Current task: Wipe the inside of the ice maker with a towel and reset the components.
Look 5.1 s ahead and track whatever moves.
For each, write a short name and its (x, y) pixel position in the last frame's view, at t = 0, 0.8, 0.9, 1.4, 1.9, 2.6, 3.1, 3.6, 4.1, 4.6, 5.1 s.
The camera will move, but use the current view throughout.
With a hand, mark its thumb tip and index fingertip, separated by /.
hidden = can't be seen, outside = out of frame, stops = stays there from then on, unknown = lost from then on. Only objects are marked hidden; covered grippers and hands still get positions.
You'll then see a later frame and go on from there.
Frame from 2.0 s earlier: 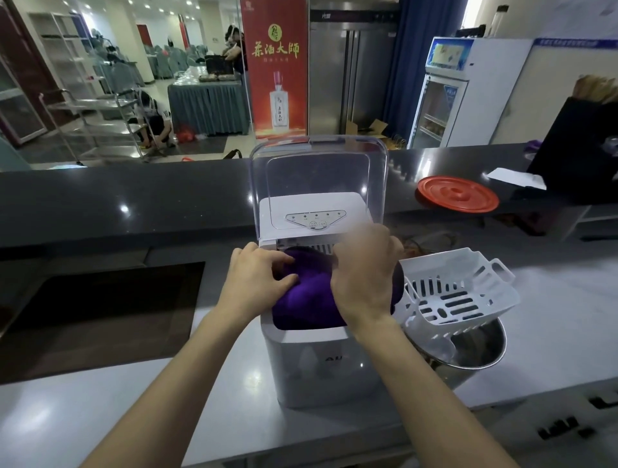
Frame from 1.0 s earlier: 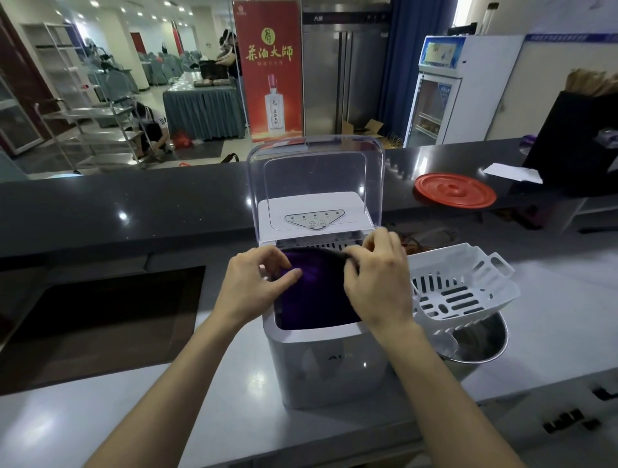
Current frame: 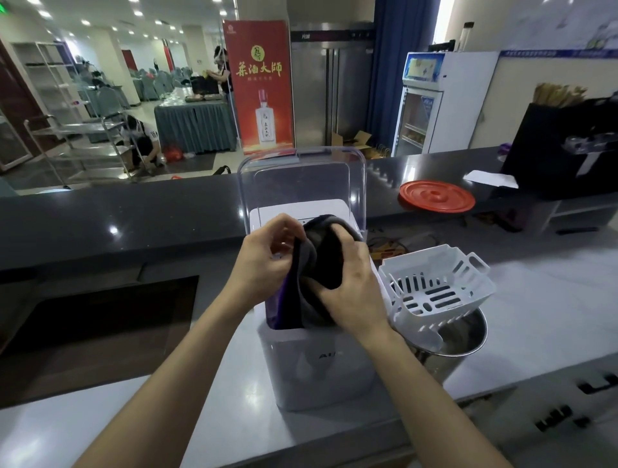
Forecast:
purple and grey towel: (311, 273) (293, 287) (292, 288) (291, 287) (292, 290) (307, 288) (311, 285) (308, 288) (294, 291) (298, 300) (307, 298)
left hand: (287, 254)/(301, 242) (268, 262)/(264, 247) (263, 262)/(264, 246) (256, 234)/(265, 222) (252, 241)/(264, 223) (251, 243)/(266, 224) stops
right hand: (305, 278)/(335, 222) (314, 262)/(314, 255) (308, 269)/(305, 262) (298, 291)/(285, 268) (311, 294)/(300, 262) (340, 279)/(326, 251) (350, 281)/(340, 247) (340, 266)/(333, 271) (302, 271)/(301, 278) (300, 278)/(286, 267) (304, 271)/(291, 265)

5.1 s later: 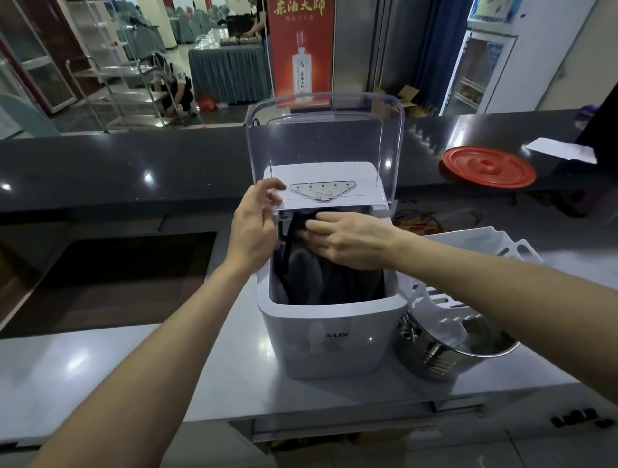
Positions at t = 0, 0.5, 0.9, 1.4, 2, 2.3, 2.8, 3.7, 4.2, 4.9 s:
purple and grey towel: (319, 270) (330, 270) (334, 268) (304, 265) (326, 250) (329, 235) (325, 235) (331, 225) (336, 226) (337, 241)
left hand: (262, 209)/(282, 190) (262, 209)/(282, 190) (262, 209)/(282, 189) (263, 210)/(282, 189) (262, 211)/(281, 190) (303, 209)/(285, 193) (297, 219)/(288, 208) (291, 219)/(292, 212) (302, 215)/(295, 209) (281, 205)/(286, 186)
right hand: (317, 242)/(305, 233) (339, 248)/(333, 250) (344, 242)/(346, 248) (319, 275)/(319, 243) (340, 210)/(337, 214) (349, 190)/(344, 194) (343, 270)/(340, 194) (349, 209)/(362, 194) (352, 212)/(354, 191) (353, 221)/(339, 209)

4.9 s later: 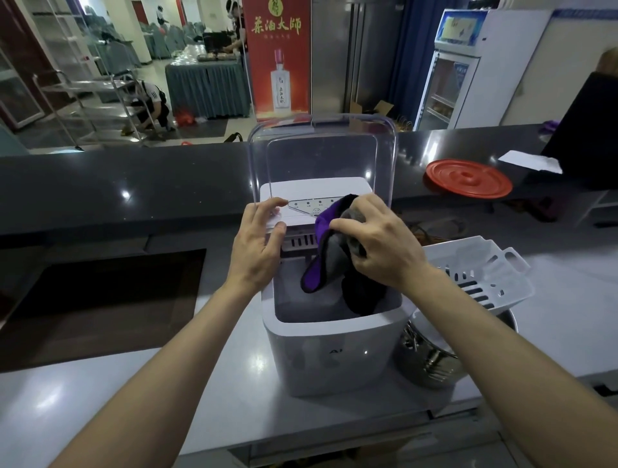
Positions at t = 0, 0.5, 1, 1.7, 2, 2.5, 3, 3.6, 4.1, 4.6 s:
purple and grey towel: (338, 256) (306, 268) (308, 276) (314, 280) (313, 279) (310, 286) (302, 277) (306, 266) (337, 262) (330, 283)
left hand: (280, 222)/(284, 203) (271, 224)/(283, 203) (268, 224)/(281, 202) (266, 228)/(280, 203) (267, 229)/(280, 203) (267, 229)/(280, 203) (264, 229)/(279, 203) stops
right hand: (353, 236)/(338, 224) (315, 265)/(296, 265) (305, 291)/(298, 294) (300, 292)/(289, 295) (310, 291)/(298, 294) (307, 297)/(287, 296) (312, 258)/(290, 254) (324, 252)/(307, 245) (363, 266)/(351, 240) (347, 279)/(329, 254)

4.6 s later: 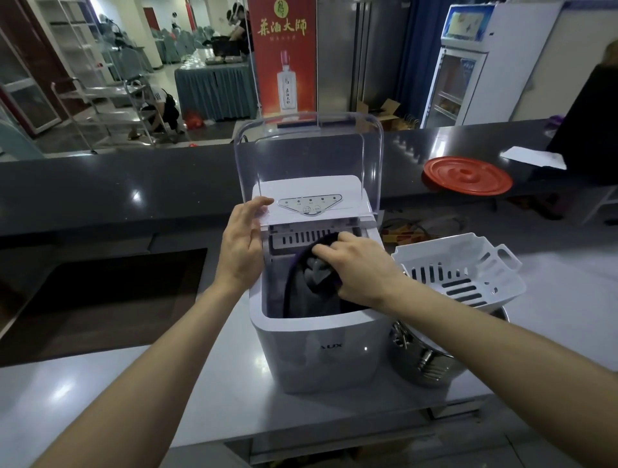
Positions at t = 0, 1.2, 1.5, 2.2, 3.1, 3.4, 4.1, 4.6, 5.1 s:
purple and grey towel: (321, 280) (266, 202) (271, 194) (300, 188) (291, 194) (303, 191) (311, 243) (287, 248) (279, 242)
left hand: (254, 225)/(269, 201) (238, 152)/(261, 151) (238, 153)/(259, 150) (239, 154)/(261, 155) stops
right hand: (337, 276)/(320, 251) (261, 202)/(261, 151) (270, 191)/(274, 140) (299, 186)/(311, 139) (283, 213)/(283, 163) (300, 196)/(309, 148) (318, 263)/(310, 230) (290, 243)/(279, 221) (274, 230)/(265, 213)

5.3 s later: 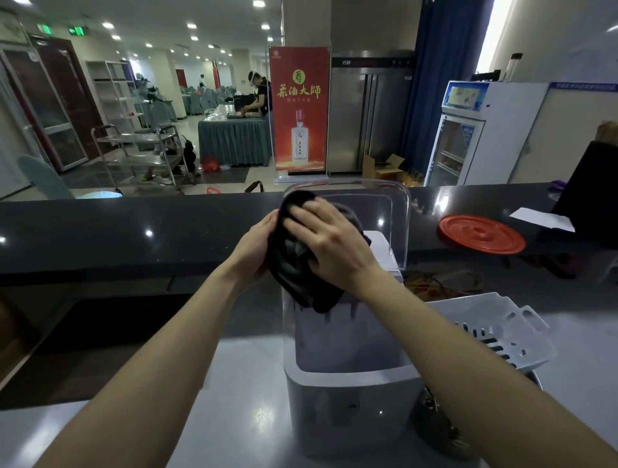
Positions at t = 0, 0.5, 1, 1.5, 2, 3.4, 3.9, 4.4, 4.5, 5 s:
purple and grey towel: (304, 256) (344, 228) (362, 285) (376, 282) (350, 281) (399, 260) (399, 268) (397, 284) (377, 282) (368, 294)
left hand: (280, 215)/(296, 213) (279, 210)/(298, 217) (280, 222)/(297, 231) (290, 241)/(278, 235) (344, 274)/(350, 260) (314, 275)/(329, 270) (351, 298)/(357, 284) (286, 261)/(280, 251) (292, 263)/(288, 248) (330, 299)/(316, 247)
right hand: (304, 238)/(293, 217) (352, 215)/(344, 194) (376, 291)/(370, 263) (386, 262)/(403, 261) (356, 259)/(389, 256) (453, 251)/(424, 252) (394, 274)/(379, 268) (378, 292)/(391, 301) (373, 292)/(406, 287) (390, 264)/(378, 264)

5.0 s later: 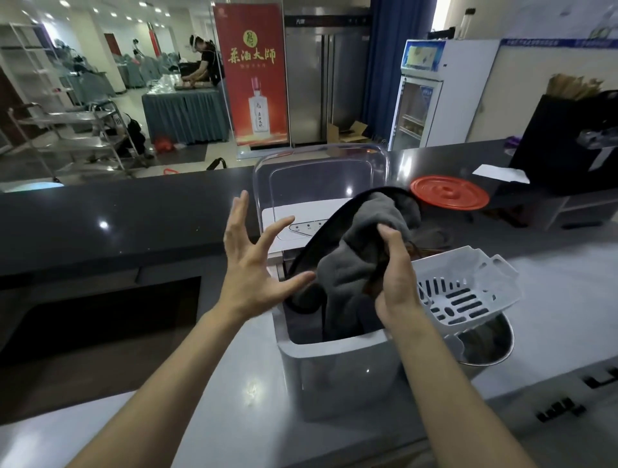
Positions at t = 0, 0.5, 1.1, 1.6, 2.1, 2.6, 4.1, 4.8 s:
purple and grey towel: (352, 261) (347, 270) (343, 262) (332, 286) (317, 277) (312, 278) (313, 285) (312, 287)
left hand: (315, 270)/(296, 219) (343, 277)/(352, 223) (329, 264)/(346, 235) (303, 277)/(290, 241) (286, 289)/(286, 239) (284, 291)/(286, 240) (280, 291)/(283, 232) (280, 293)/(283, 236)
right hand: (372, 228)/(360, 230) (355, 227)/(337, 239) (337, 280)/(350, 228) (350, 285)/(347, 254) (335, 280)/(311, 252) (341, 279)/(309, 273) (322, 281)/(317, 283) (317, 277)/(311, 279)

